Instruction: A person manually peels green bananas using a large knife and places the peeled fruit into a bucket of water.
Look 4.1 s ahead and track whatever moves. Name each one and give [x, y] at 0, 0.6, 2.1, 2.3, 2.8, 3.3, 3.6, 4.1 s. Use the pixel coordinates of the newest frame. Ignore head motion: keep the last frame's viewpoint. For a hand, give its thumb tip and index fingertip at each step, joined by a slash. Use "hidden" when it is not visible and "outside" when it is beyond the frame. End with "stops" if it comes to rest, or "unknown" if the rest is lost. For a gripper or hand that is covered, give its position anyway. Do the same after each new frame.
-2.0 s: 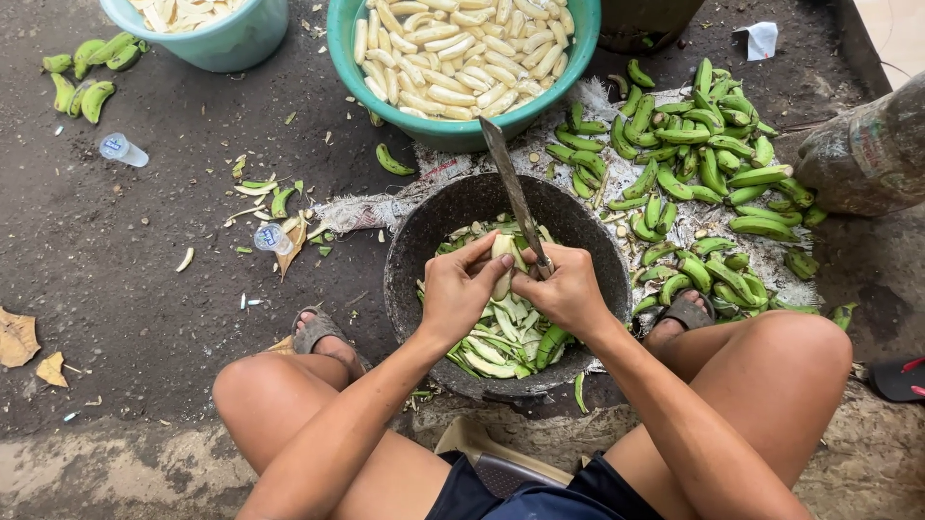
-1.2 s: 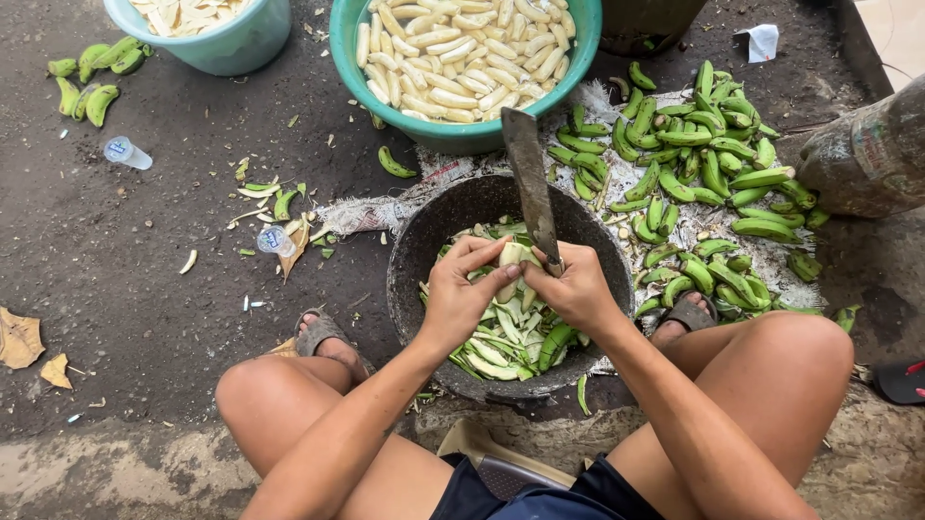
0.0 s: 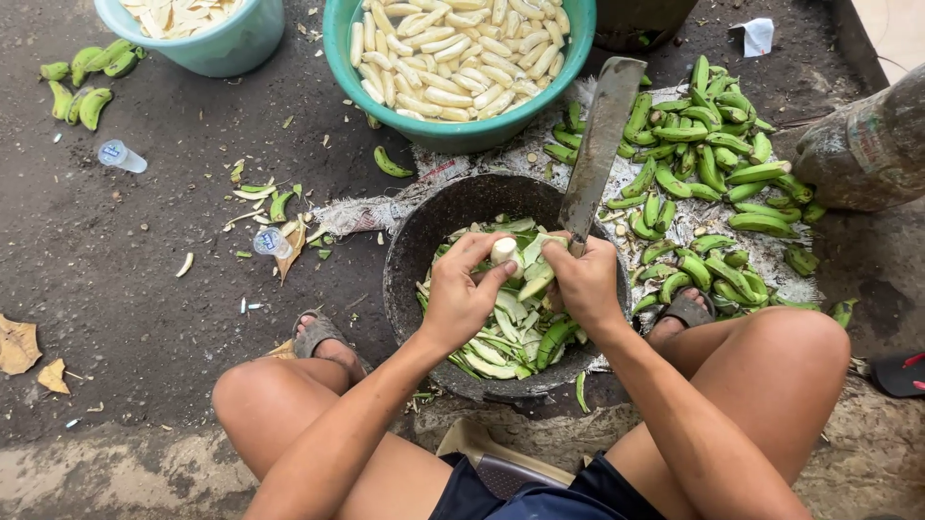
large knife: [597, 159] [545, 183] [514, 194] [514, 193] [510, 232] [496, 210] [498, 208] [506, 219]
partly peeled banana: [504, 256] [442, 209] [489, 246] [500, 248] [493, 243] [501, 255] [503, 256] [457, 223]
left hand: [510, 262]/[510, 236] [433, 203]/[431, 195] [507, 253]/[486, 218] [519, 261]/[496, 226] [505, 247]/[490, 216] [508, 253]/[499, 220] [510, 254]/[505, 225] [463, 227]/[441, 205]
right hand: [547, 246]/[538, 263] [518, 265]/[531, 244] [504, 277]/[517, 281] [512, 272]/[512, 271] [509, 271]/[510, 266] [514, 274]/[515, 280] [513, 271]/[521, 280] [534, 259]/[562, 276]

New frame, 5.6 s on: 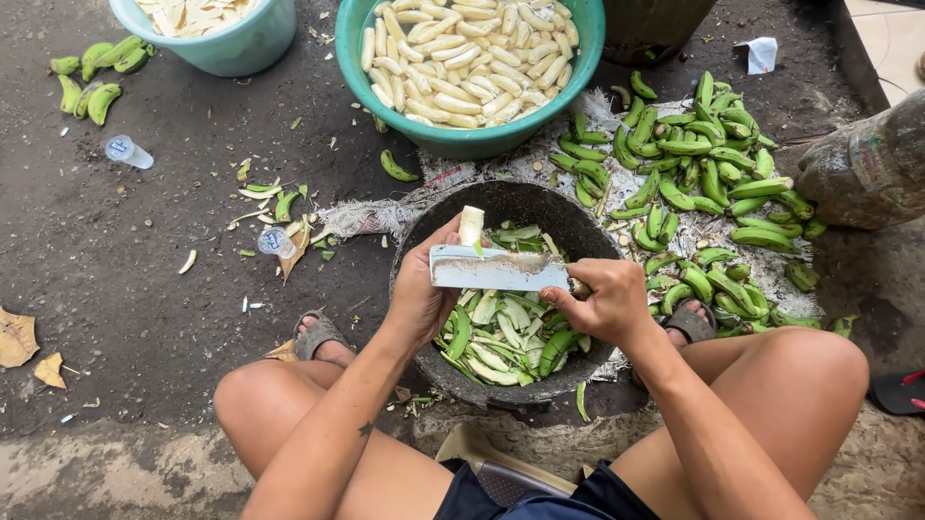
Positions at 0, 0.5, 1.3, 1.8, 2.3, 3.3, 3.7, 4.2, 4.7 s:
large knife: [503, 269] [514, 269] [512, 268] [538, 244] [562, 199] [508, 267] [498, 282] [509, 259] [524, 228]
partly peeled banana: [470, 240] [474, 243] [495, 266] [495, 268] [511, 275] [498, 286] [497, 286] [489, 283] [498, 280]
left hand: [457, 239]/[468, 214] [462, 244]/[469, 219] [474, 265]/[486, 238] [483, 255]/[497, 227] [499, 275]/[504, 241] [495, 284]/[505, 227] [495, 282]/[512, 236] [475, 283]/[505, 225] [496, 280]/[500, 237]
right hand: [544, 286]/[588, 303] [554, 289]/[593, 310] [552, 284]/[596, 301] [581, 263]/[549, 311] [553, 274]/[546, 279] [545, 298]/[579, 304] [538, 299]/[582, 308] [548, 288]/[576, 310] [554, 261]/[580, 302]

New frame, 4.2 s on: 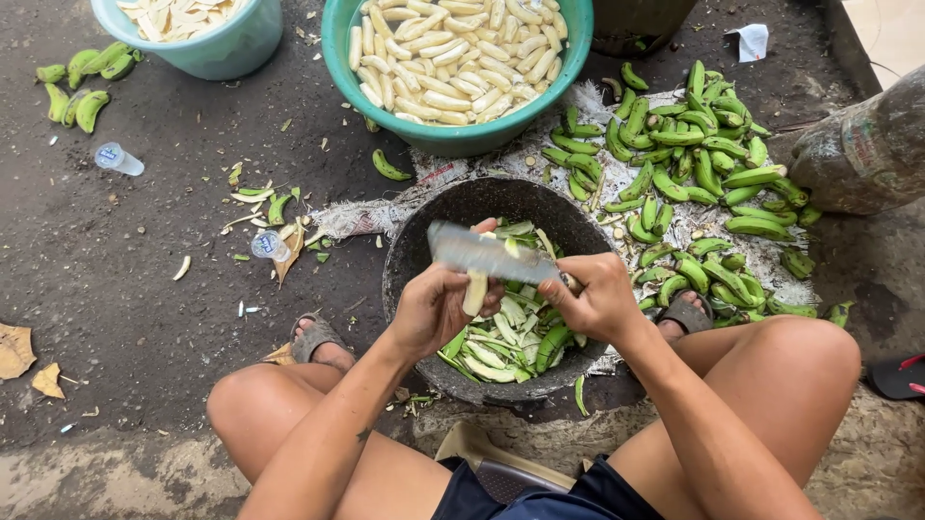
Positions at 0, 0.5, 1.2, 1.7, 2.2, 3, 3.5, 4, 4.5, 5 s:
large knife: [499, 257] [512, 226] [557, 172] [550, 177] [513, 227] [480, 262] [521, 214] [556, 184] [502, 237] [494, 270]
green banana: [551, 345] [551, 345] [551, 345] [563, 338] [496, 265] [495, 277] [481, 263] [511, 296] [483, 274] [490, 273]
left hand: [464, 283]/[493, 223] [486, 279]/[490, 235] [519, 299]/[518, 284] [559, 351]/[551, 318] [510, 279]/[506, 226] [520, 283]/[514, 252] [486, 259]/[470, 242] [530, 315]/[519, 273] [504, 278]/[507, 252] [510, 288]/[503, 250]
right hand: [538, 285]/[568, 306] [543, 257]/[572, 297] [584, 223]/[576, 287] [579, 224]/[563, 273] [558, 261]/[546, 288] [519, 284]/[555, 303] [510, 282]/[525, 284] [530, 268]/[541, 287] [551, 269]/[525, 289] [535, 291]/[561, 317]

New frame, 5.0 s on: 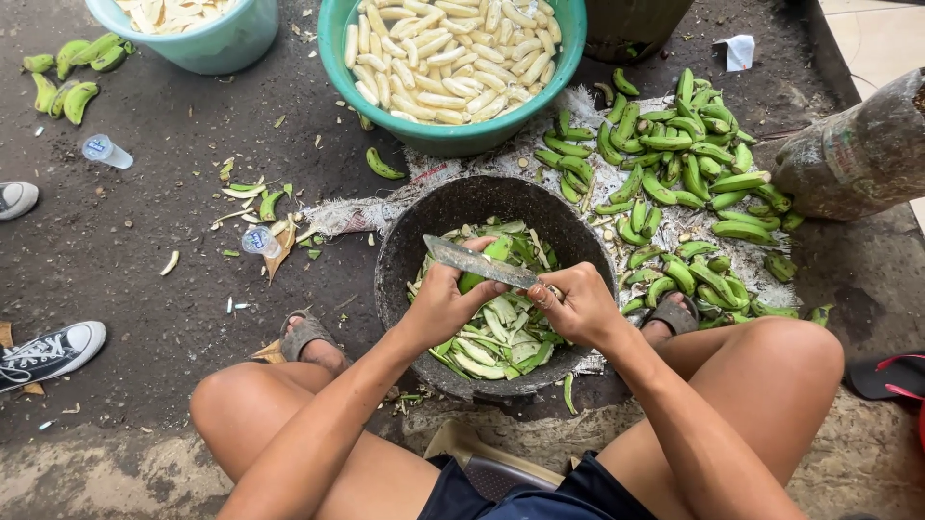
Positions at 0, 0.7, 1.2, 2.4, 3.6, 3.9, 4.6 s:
large knife: [487, 266] [493, 267] [507, 258] [507, 247] [529, 188] [565, 179] [485, 255]
green banana: [486, 263] [501, 263] [440, 227] [451, 219] [482, 241] [521, 259] [421, 214]
left hand: [503, 283]/[496, 246] [489, 281]/[511, 254] [459, 228]/[459, 213] [451, 214]/[459, 172] [497, 252]/[475, 226] [532, 328]/[518, 256] [439, 215]/[431, 195]
right hand: [527, 286]/[553, 313] [528, 286]/[562, 303] [548, 284]/[517, 328] [548, 274]/[524, 321] [531, 239]/[515, 279] [527, 255]/[524, 267] [529, 282]/[496, 319]

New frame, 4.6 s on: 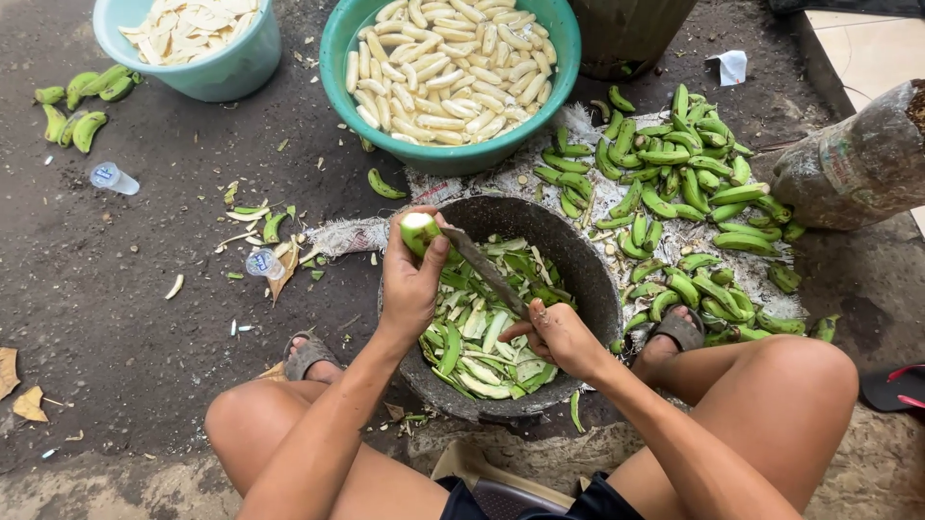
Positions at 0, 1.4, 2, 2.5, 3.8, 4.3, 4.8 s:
large knife: [488, 273] [494, 273] [491, 265] [501, 255] [485, 272] [485, 270] [478, 264]
green banana: [425, 237] [444, 249] [443, 244] [464, 253] [446, 245] [449, 253] [457, 259]
left hand: [442, 237]/[434, 216] [438, 238]/[448, 227] [434, 231]/[444, 222] [446, 238]/[468, 212] [446, 242]/[458, 228] [427, 234]/[448, 223] [412, 226]/[440, 218]
right hand: [533, 299]/[502, 336] [529, 294]/[522, 331] [530, 291]/[520, 337] [543, 280]/[518, 333] [520, 300]/[509, 343] [516, 297]/[504, 337] [515, 295]/[503, 333]

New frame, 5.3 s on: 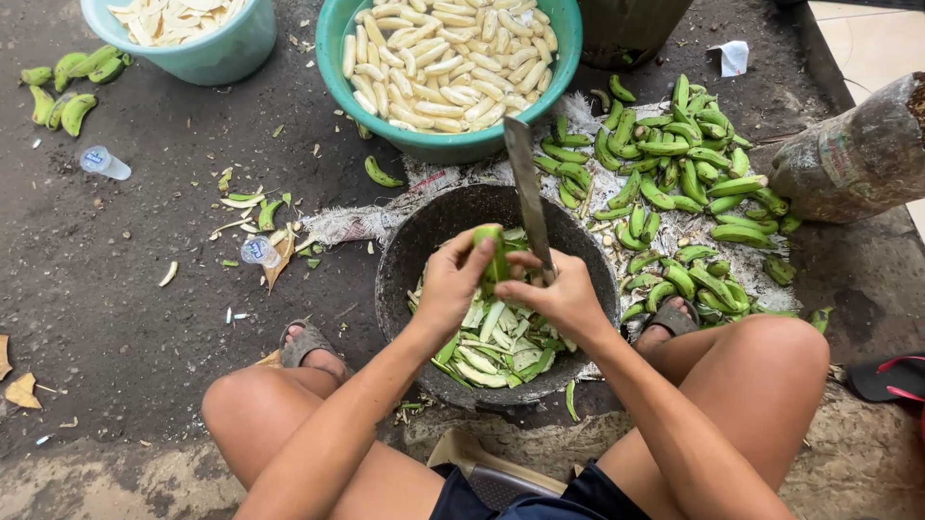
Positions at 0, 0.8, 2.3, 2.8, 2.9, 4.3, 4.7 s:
large knife: [528, 196] [508, 208] [482, 236] [481, 237] [481, 236] [494, 248] [498, 221]
green banana: [490, 256] [499, 260] [434, 217] [435, 221] [435, 219] [466, 253] [473, 261]
left hand: [500, 243]/[506, 231] [510, 270]/[498, 238] [441, 228]/[419, 194] [438, 238]/[420, 195] [438, 238]/[423, 191] [446, 244]/[471, 232] [458, 252]/[483, 231]
right hand: [484, 296]/[498, 268] [498, 272]/[508, 281] [523, 267]/[541, 308] [526, 264]/[555, 307] [529, 257]/[555, 308] [535, 276]/[574, 294] [538, 258]/[572, 289]

